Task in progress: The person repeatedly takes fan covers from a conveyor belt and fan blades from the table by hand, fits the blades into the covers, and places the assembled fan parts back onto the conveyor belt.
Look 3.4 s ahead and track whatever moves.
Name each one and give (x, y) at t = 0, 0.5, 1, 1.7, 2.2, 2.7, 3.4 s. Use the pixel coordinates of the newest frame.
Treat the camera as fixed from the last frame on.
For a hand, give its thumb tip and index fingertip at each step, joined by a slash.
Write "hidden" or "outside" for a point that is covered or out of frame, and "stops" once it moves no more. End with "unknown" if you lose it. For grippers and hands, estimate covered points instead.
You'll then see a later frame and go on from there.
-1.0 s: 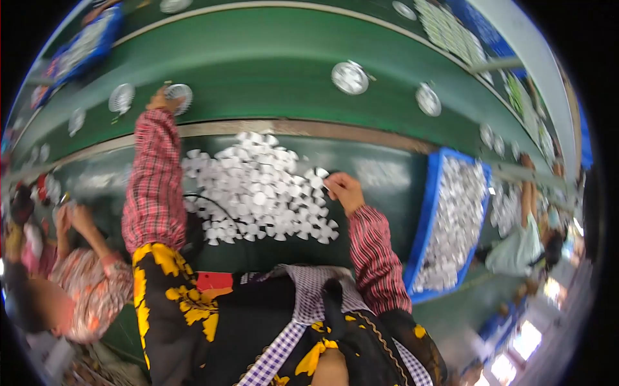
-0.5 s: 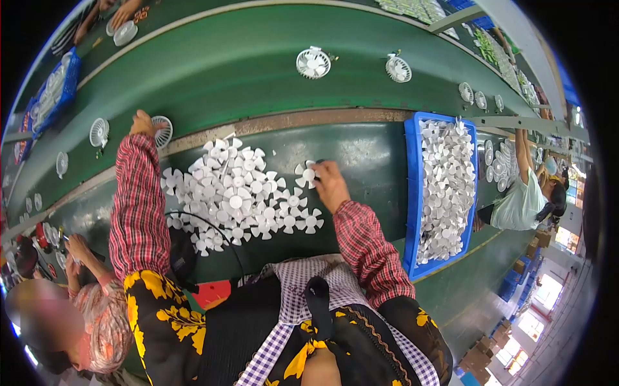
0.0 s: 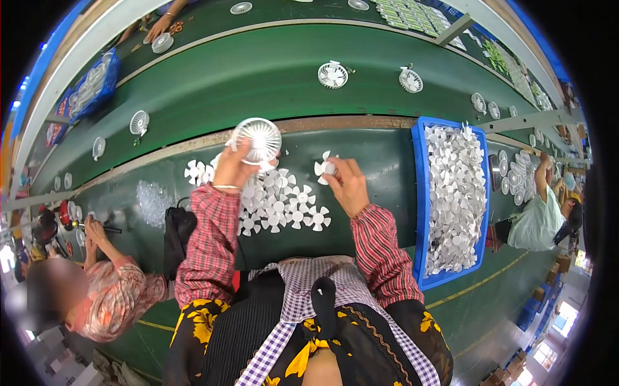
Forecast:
white round fan cover: (256, 141) (329, 217) (331, 236) (303, 208) (273, 67) stops
white plastic fan blade: (325, 168) (332, 221) (329, 236) (303, 209) (274, 68) stops
white round fan cover: (139, 123) (139, 123) (139, 123) (139, 123) (139, 123) (179, 102) (221, 105)
white plastic fan blade: hidden hidden hidden hidden hidden (319, 180) (309, 192)
left hand: (247, 139)/(258, 134) (317, 206)/(312, 185) (320, 218)/(311, 198) (296, 211)/(287, 203) (246, 77)/(226, 72) (190, 106)/(179, 103) (222, 108)/(220, 106)
right hand: (328, 178)/(330, 162) (326, 214)/(325, 197) (320, 227)/(332, 192) (297, 219)/(303, 200) (303, 209)/(302, 189) (316, 206)/(314, 191) (320, 201)/(309, 189)

